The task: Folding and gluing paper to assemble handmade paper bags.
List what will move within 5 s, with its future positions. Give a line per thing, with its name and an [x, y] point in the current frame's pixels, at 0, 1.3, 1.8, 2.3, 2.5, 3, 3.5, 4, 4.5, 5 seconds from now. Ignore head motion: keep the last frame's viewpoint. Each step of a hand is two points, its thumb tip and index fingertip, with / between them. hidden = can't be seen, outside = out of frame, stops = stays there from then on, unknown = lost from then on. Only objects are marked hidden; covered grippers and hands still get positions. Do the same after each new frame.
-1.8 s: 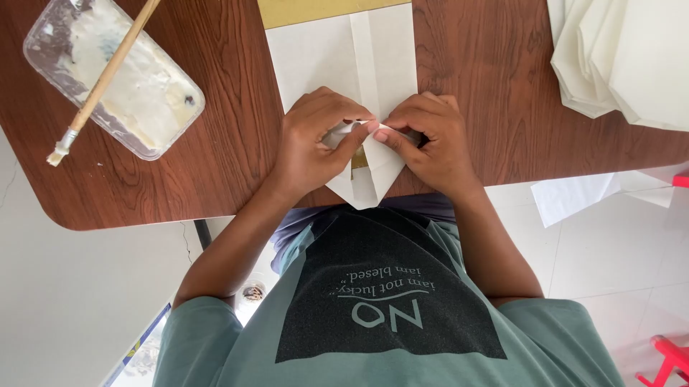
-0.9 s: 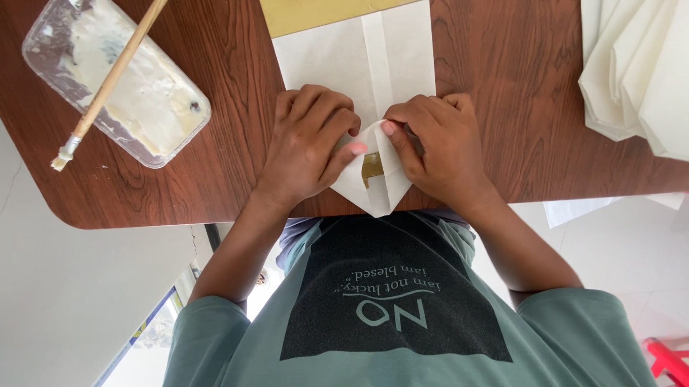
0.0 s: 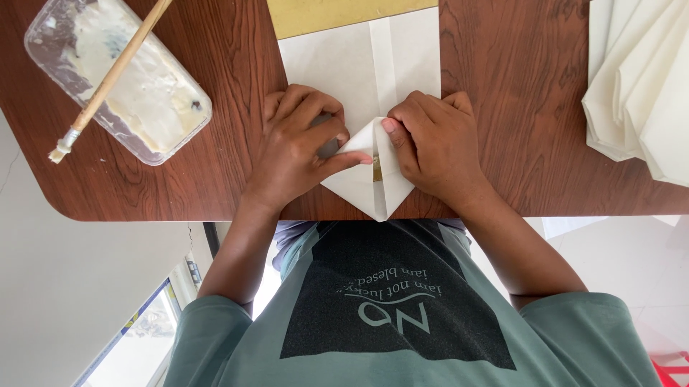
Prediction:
left hand: [370, 155]/[339, 147] [357, 126]/[363, 117] [361, 129]/[367, 106] [360, 135]/[368, 91] [365, 139]/[375, 88] [358, 127]/[372, 90] [354, 136]/[343, 116] [347, 125]/[341, 132] [354, 126]/[338, 127] [350, 133]/[337, 132]
right hand: [388, 116]/[393, 127] [386, 114]/[380, 106] [390, 121]/[376, 105] [391, 113]/[381, 109] [392, 112]/[378, 109] [367, 235]/[350, 186] [410, 133]/[409, 103] [389, 128]/[398, 121] [406, 129]/[409, 118] [418, 120]/[412, 122]

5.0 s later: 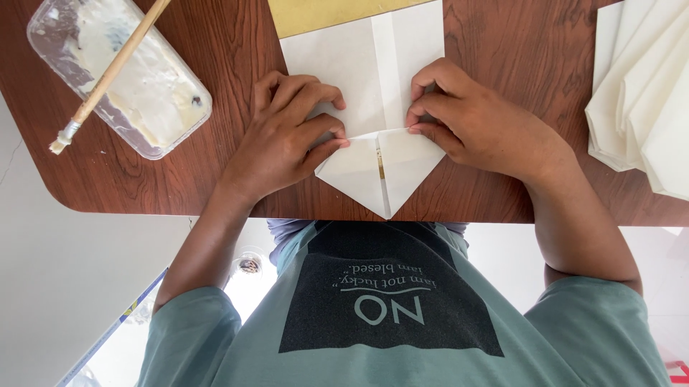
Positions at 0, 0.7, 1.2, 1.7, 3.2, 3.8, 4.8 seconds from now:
white paper bag on yellow cardboard template: [370, 104] [367, 106] [370, 107] [373, 113] [369, 114] [371, 116] [374, 124]
left hand: [349, 135]/[335, 133] [329, 139]/[346, 141] [339, 144]/[353, 145] [343, 150]/[352, 151] [350, 177]/[332, 164] [353, 179]/[352, 139] [184, 160]/[171, 148]
right hand: [417, 124]/[412, 126] [378, 149]/[373, 154] [371, 166]/[379, 167] [379, 184]/[366, 181] [385, 184]/[380, 127] [381, 129]/[381, 124] [285, 99]/[276, 73]

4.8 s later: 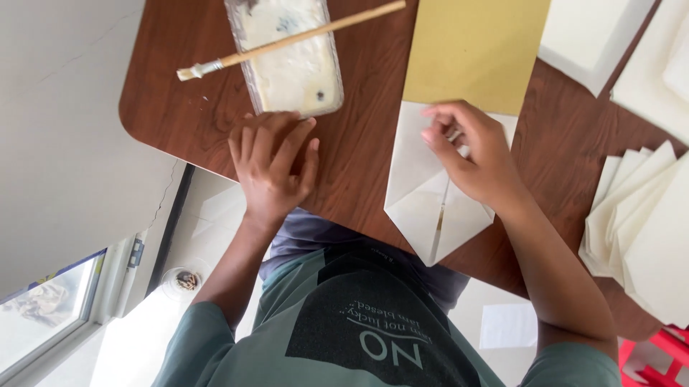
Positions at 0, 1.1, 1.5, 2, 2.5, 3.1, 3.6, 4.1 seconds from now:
wooden glue brush: [293, 40] [372, 114] [360, 116] [373, 120] [369, 111] [412, 114] [637, 94] [607, 145]
clear plastic glue tub: [284, 45] [279, 90] [282, 91] [285, 93] [285, 95] [281, 90] [275, 83] [275, 83]
left hand: [315, 139]/[315, 125] [311, 145]/[258, 101] [335, 153]/[258, 93] [330, 141]/[260, 94] [328, 142]/[262, 97] [324, 140]/[255, 99] [339, 162]/[297, 121] [466, 187]/[457, 173]
right hand: [425, 128]/[426, 108] [423, 132]/[429, 135] [396, 142]/[396, 134] [404, 139]/[405, 133] [403, 125]/[414, 128] [433, 124]/[430, 110] outside/[681, 143] [683, 145]/[647, 146]

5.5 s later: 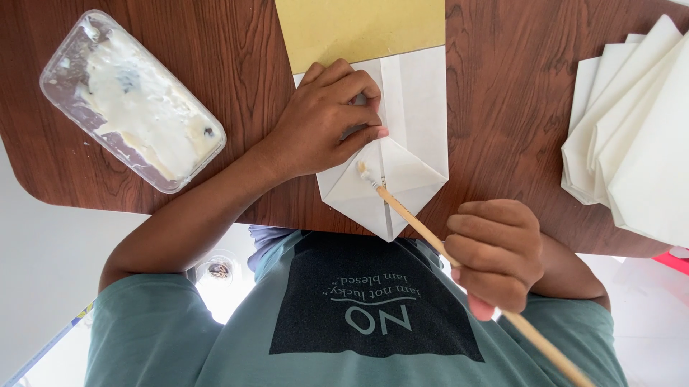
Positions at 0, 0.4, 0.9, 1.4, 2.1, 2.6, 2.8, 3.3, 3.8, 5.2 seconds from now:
wooden glue brush: [472, 274] [499, 234] [508, 237] [514, 241] [542, 233] [550, 191] [566, 200] [551, 225] [529, 245] [563, 179]
right hand: [488, 316]/[475, 272] [521, 264]/[496, 232] [530, 267]/[510, 237] [538, 263]/[515, 239] [593, 277]/[562, 238] [599, 211]/[571, 187] [624, 225]/[587, 201] [602, 273]/[567, 231] [568, 294]/[531, 244] [625, 202]/[582, 178]

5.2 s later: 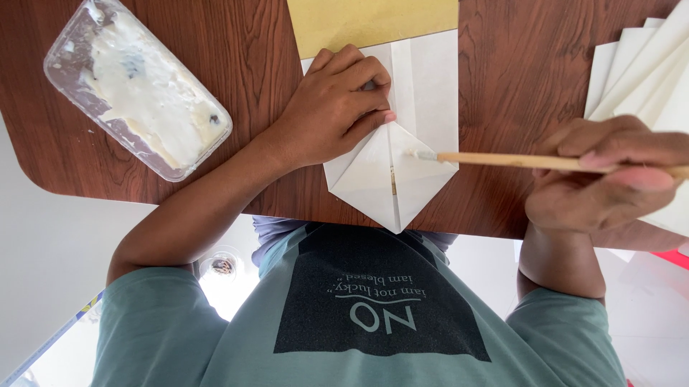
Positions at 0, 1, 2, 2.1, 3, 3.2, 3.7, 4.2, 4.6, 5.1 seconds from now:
wooden glue brush: [581, 164] [575, 162] [576, 150] [580, 166] [525, 180] [525, 188] [525, 190] [534, 201] [539, 195] [534, 212]
right hand: [650, 187]/[602, 163] [643, 174]/[606, 162] [638, 167]/[591, 147] [642, 181]/[610, 160] [559, 197]/[532, 171] [565, 202]/[538, 182] [566, 208]/[533, 182] [570, 222]/[541, 196] [574, 222]/[550, 194] [567, 230]/[543, 213]

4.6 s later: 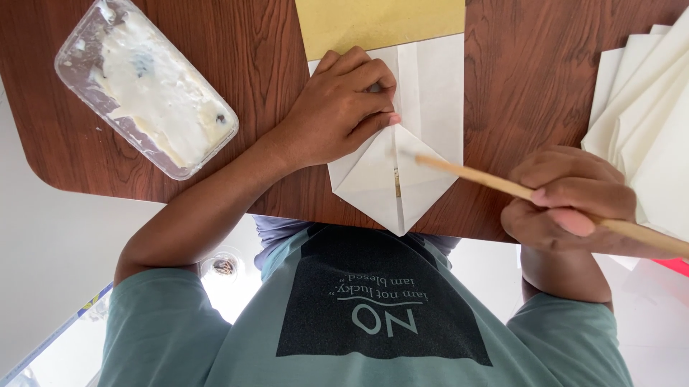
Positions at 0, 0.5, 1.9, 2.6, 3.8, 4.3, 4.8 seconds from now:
wooden glue brush: [544, 199] [539, 216] [545, 124] [171, 159] [149, 98] stops
left hand: [399, 114]/[382, 113] [398, 113]/[380, 111] [381, 162]/[370, 126] [85, 168]/[93, 163] [304, 183]/[302, 174] [352, 160]/[346, 160] [353, 154]/[348, 160]
right hand: [580, 226]/[555, 198] [572, 234]/[547, 217] [616, 159]/[579, 131] [265, 139]/[272, 142] [436, 138]/[436, 134] [423, 153]/[424, 148] [429, 144]/[432, 147]

